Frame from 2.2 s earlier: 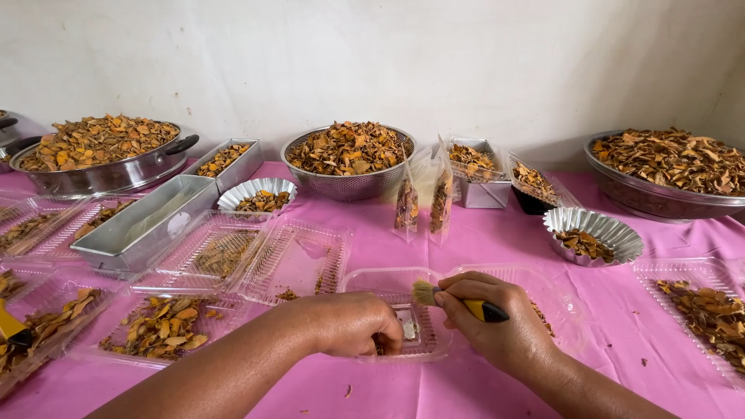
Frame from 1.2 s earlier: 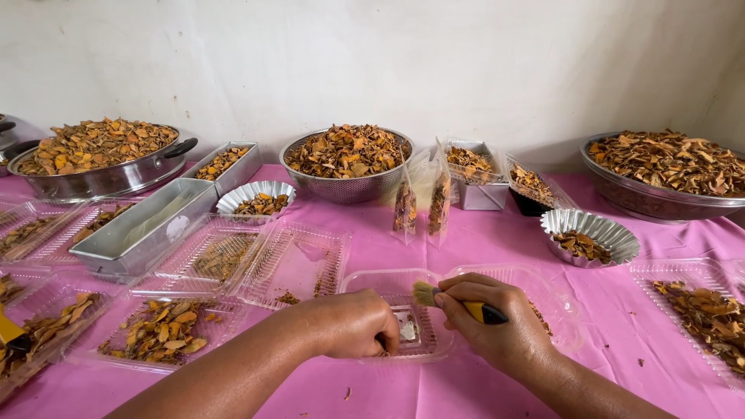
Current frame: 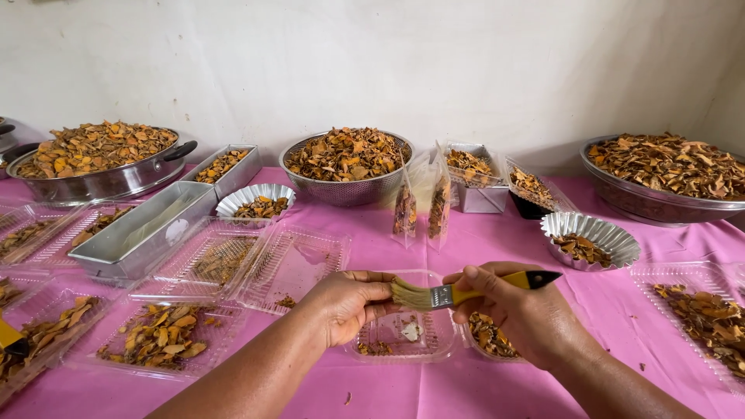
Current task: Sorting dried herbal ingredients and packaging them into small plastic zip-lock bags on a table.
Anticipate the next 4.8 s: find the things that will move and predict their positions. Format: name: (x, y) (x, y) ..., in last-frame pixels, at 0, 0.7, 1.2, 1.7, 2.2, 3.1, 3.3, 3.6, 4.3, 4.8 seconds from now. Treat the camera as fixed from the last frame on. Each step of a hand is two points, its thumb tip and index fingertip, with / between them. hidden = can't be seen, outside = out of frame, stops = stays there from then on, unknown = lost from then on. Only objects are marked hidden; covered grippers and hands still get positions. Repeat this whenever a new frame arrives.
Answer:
yellow and black paintbrush: (477, 289) (545, 240) (555, 237) (554, 244) (533, 250) (523, 259) (522, 259) (521, 262) stops
left hand: (395, 289)/(400, 285) (421, 280)/(421, 267) (486, 302)/(525, 300) (483, 280)/(521, 277) (406, 321)/(407, 322) (404, 336)/(403, 336) (400, 329)/(399, 335) (361, 328)/(373, 344) (342, 342)/(354, 344) (360, 321)/(397, 328)
right hand: (467, 275)/(447, 281) (542, 220)/(525, 231) (547, 216)/(533, 226) (536, 222)/(521, 233) (518, 234)/(507, 239) (504, 242)/(495, 248) (504, 244)/(495, 247) (502, 246)/(493, 253) stops

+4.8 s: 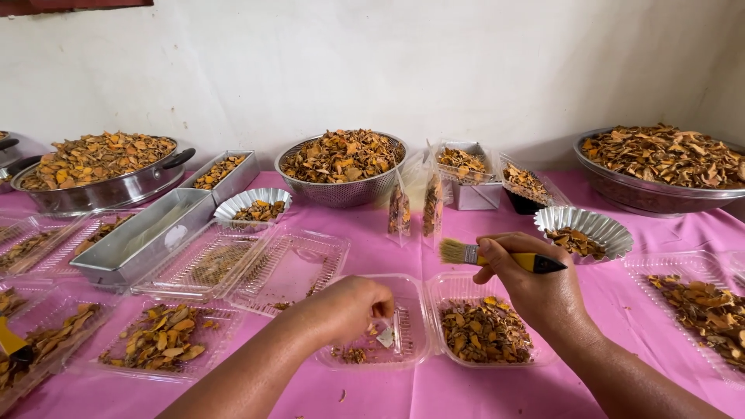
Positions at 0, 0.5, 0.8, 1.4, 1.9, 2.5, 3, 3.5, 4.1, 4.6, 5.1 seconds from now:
yellow and black paintbrush: (502, 257) (501, 259) (501, 259) (501, 260) (500, 262) (500, 262) (500, 261) (501, 260) (464, 292) (537, 232) (532, 239)
left hand: (352, 319)/(388, 325) (355, 362)/(377, 351) (346, 340)/(369, 350) (357, 340)/(371, 339) (347, 340)/(366, 345) (343, 341)/(352, 351) (353, 340)/(362, 357) (383, 301)/(385, 301) (382, 289)/(387, 286) (462, 298)/(462, 291) (454, 314)/(487, 320)
right hand: (482, 244)/(475, 250) (482, 245)/(475, 249) (480, 245)/(475, 252) (480, 248)/(475, 251) (480, 247)/(475, 251) (479, 248)/(474, 253) (481, 248)/(474, 251) (486, 245)/(469, 244) (448, 280)/(433, 287) (519, 216)/(509, 220) (512, 225)/(502, 229)

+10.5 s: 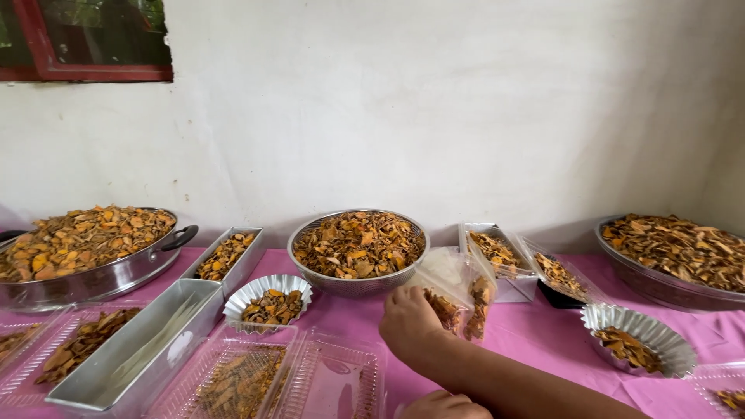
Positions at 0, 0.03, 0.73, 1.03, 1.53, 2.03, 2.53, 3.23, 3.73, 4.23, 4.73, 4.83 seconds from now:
clear zip-lock bag: hidden hidden (374, 303) (379, 300) (365, 277) (373, 284) (396, 297) (405, 302) (408, 303) (408, 304) (404, 310) (411, 311)
zip-lock bag filled with dried herbs: (441, 306) (441, 306) (441, 306) (441, 306) (436, 324) (572, 291) (540, 318) (567, 312) (602, 315) stops
zip-lock bag filled with dried herbs: (477, 303) (477, 303) (477, 303) (477, 303) (477, 303) (477, 303) (477, 303) (477, 303) (477, 303) (537, 313) (566, 323) (575, 308)
left hand: outside outside (421, 344)/(420, 319) (395, 316)/(318, 272) (353, 311)/(348, 305) (361, 315)/(359, 311) (383, 326)/(379, 318) (389, 330)/(386, 322) (391, 331)/(389, 325) (392, 331)/(390, 325) (392, 333)/(390, 358) (396, 330)/(400, 329)
right hand: (398, 335)/(397, 316) (399, 336)/(397, 316) (396, 310)/(391, 302) (428, 280)/(412, 278) (444, 319)/(443, 285) (608, 259)/(607, 261) (535, 299)/(547, 292) (593, 292)/(577, 296) (473, 288)/(477, 254) (526, 284)/(521, 304) (557, 296)/(561, 277) (508, 356)/(503, 327)

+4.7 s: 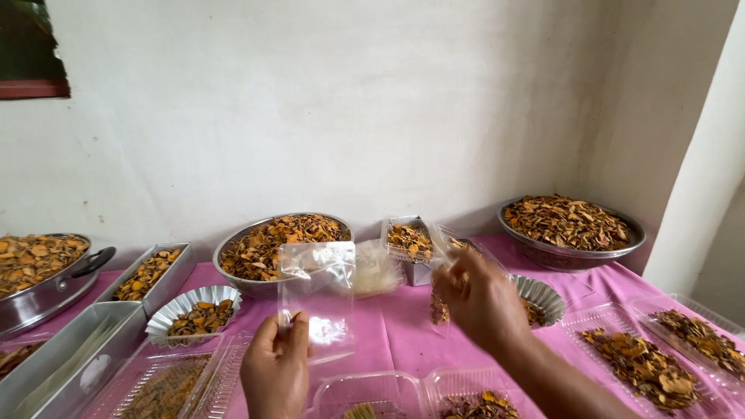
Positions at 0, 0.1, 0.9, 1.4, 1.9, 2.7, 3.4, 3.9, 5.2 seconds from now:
clear zip-lock bag: (317, 300) (323, 300) (430, 323) (413, 321) (430, 332) (418, 335) (430, 334) (443, 353) (432, 363)
left hand: (306, 322)/(306, 344) (309, 318)/(316, 318) (458, 409)/(432, 282) (394, 334)/(394, 318) (435, 415)/(425, 303) (382, 339)/(383, 345) (402, 358)/(416, 312) (427, 397)/(409, 294) (438, 409)/(409, 305)
right hand: (441, 271)/(447, 255) (406, 326)/(405, 303) (446, 313)/(441, 293) (428, 324)/(405, 313) (416, 346)/(428, 363) (420, 341)/(445, 362) (435, 335)/(424, 297) (435, 347)/(413, 332) (483, 409)/(459, 395)

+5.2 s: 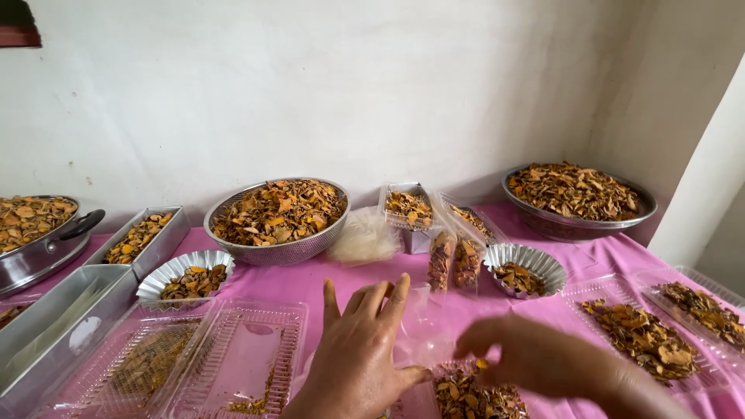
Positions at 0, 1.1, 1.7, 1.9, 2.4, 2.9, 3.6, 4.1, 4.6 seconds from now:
clear zip-lock bag: (425, 332) (421, 303) (408, 306) (406, 308) (374, 285) (365, 287) (364, 283) (365, 278) (412, 306)
pinch of dried herb slices: (481, 365) (444, 249) (411, 288) (397, 325) (386, 308) (391, 321) (388, 302) (398, 308) hidden
left hand: (429, 376)/(402, 273) (452, 353)/(397, 261) (451, 344)/(413, 261) (450, 342)/(391, 258) (364, 287)/(350, 232) (345, 288)/(336, 227) (325, 266)/(327, 238) (380, 287)/(325, 229) (442, 347)/(376, 240)
right hand: (476, 378)/(451, 364) (435, 270)/(414, 269) (410, 292)/(396, 285) (430, 281)/(398, 272) (430, 293)/(420, 227) (423, 373)/(403, 276) (420, 325)/(441, 331) (446, 361)/(419, 277) (430, 392)/(412, 271)

